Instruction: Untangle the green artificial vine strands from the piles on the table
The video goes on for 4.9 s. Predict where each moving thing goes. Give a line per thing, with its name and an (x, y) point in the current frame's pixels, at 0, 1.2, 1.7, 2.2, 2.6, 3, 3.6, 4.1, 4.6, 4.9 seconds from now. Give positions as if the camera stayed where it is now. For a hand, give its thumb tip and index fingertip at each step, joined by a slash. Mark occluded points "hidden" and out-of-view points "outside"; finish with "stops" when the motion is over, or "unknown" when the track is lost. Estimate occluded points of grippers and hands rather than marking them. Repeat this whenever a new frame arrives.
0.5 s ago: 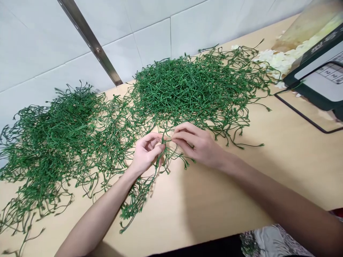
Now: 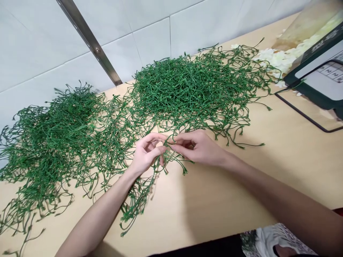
bunch of green artificial vine strands: (147, 184) (146, 186) (146, 186) (146, 186) (146, 186) (146, 186) (145, 189) (145, 192) (147, 191) (143, 183)
left hand: (167, 149)/(166, 141) (169, 148)/(163, 145) (171, 153)/(165, 149) (176, 153)/(167, 148) (175, 152)/(169, 148) (174, 155)/(168, 148) (175, 176)/(168, 172) (184, 188)/(159, 173) (186, 183)/(158, 172) (169, 154)/(149, 158)
right hand: (171, 147)/(170, 148) (173, 150)/(165, 137) (173, 154)/(170, 149) (173, 149)/(170, 144) (174, 147)/(166, 154) (171, 153)/(178, 160) (168, 178)/(184, 167) (170, 196)/(187, 165) (168, 188)/(186, 168) (177, 147)/(208, 143)

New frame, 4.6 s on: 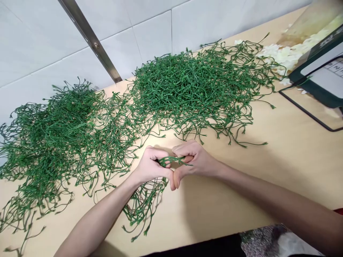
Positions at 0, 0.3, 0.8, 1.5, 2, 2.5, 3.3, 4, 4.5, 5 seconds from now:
bunch of green artificial vine strands: (148, 191) (143, 182) (143, 185) (146, 183) (147, 184) (148, 182) (146, 188) (146, 191) stops
left hand: (188, 183)/(159, 171) (170, 153)/(149, 157) (168, 146)/(163, 141) (168, 147)/(166, 145) (175, 146)/(170, 143) (175, 145)/(170, 141) (179, 168)/(162, 172) (184, 182)/(159, 168) (184, 190)/(160, 174) (181, 191)/(158, 176)
right hand: (170, 188)/(188, 167) (179, 146)/(211, 142) (189, 119)/(189, 106) (179, 133)/(176, 133) (172, 148)/(172, 151) (176, 146)/(176, 153) (174, 173)/(186, 168) (173, 193)/(193, 158) (170, 190)/(195, 160) (170, 198)/(191, 161)

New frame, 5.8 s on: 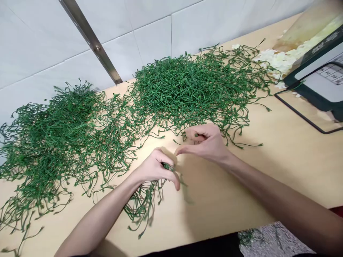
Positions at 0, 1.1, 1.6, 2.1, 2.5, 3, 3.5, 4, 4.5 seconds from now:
bunch of green artificial vine strands: (146, 196) (144, 184) (146, 182) (146, 184) (146, 184) (146, 185) (146, 185) (147, 188) (146, 188)
left hand: (185, 185)/(159, 176) (168, 142)/(164, 142) (174, 147)/(167, 142) (177, 157)/(169, 146) (175, 153)/(168, 144) (177, 154)/(172, 144) (178, 161)/(168, 144) (184, 163)/(169, 167) (181, 176)/(172, 172)
right hand: (173, 150)/(208, 144) (172, 154)/(174, 157) (174, 145)/(173, 144) (173, 151)/(173, 145) (174, 152)/(172, 144) (174, 149)/(171, 153) (171, 155)/(180, 163) (173, 157)/(185, 162) (171, 176)/(177, 168)

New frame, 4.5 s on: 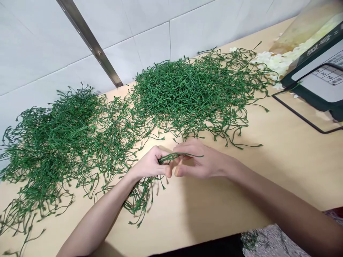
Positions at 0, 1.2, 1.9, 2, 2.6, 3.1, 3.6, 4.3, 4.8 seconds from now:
left hand: (180, 177)/(172, 173) (181, 193)/(160, 174) (182, 179)/(156, 172) (178, 167)/(152, 166) (163, 141)/(163, 149) (165, 142)/(163, 148) (172, 149)/(168, 144) (174, 149)/(170, 147) (174, 151)/(168, 149)
right hand: (170, 176)/(176, 169) (171, 198)/(189, 166) (166, 186)/(191, 162) (169, 163)/(198, 154) (188, 119)/(191, 97) (175, 141)/(174, 141) (172, 147)/(170, 142) (174, 150)/(172, 152) (173, 155)/(173, 154)

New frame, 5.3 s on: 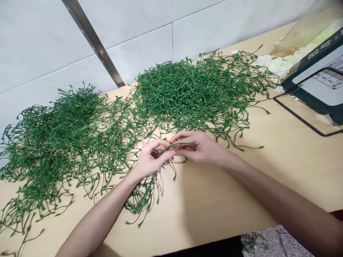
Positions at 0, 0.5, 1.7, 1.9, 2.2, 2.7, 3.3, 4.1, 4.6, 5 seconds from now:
bunch of green artificial vine strands: (147, 186) (147, 187) (147, 190) (148, 190) (147, 192) (148, 193) (145, 184) stops
left hand: (177, 153)/(172, 151) (179, 155)/(172, 150) (181, 187)/(156, 169) (182, 190)/(156, 169) (181, 195)/(171, 175) (183, 183)/(154, 170) (163, 141)/(163, 150) (174, 155)/(171, 145) (169, 142)/(168, 138) (174, 152)/(170, 139)
right hand: (173, 153)/(168, 150) (176, 147)/(171, 150) (170, 194)/(182, 169) (173, 196)/(189, 160) (172, 194)/(185, 167) (171, 180)/(197, 158) (191, 120)/(190, 110) (173, 145)/(175, 145) (175, 146)/(178, 147) (177, 143)/(179, 145)

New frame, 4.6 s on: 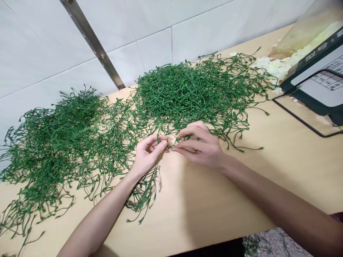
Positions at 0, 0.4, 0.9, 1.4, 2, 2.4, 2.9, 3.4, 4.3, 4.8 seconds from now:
bunch of green artificial vine strands: (146, 184) (146, 185) (145, 184) (146, 185) (147, 186) (146, 186) (146, 186) (147, 186) (151, 192) (149, 192)
left hand: (169, 143)/(168, 139) (174, 153)/(170, 140) (167, 142)/(167, 139) (174, 150)/(171, 146) (176, 159)/(167, 144) (177, 160)/(159, 148) (175, 156)/(162, 147) (174, 149)/(165, 146) (187, 167)/(174, 170) (187, 185)/(170, 173)
right hand: (174, 148)/(177, 149) (177, 145)/(179, 147) (171, 157)/(178, 154) (176, 150)/(169, 145) (176, 152)/(170, 146) (177, 154)/(177, 156) (178, 150)/(176, 155) (179, 148)/(167, 145) (176, 166)/(180, 169) (171, 188)/(187, 170)

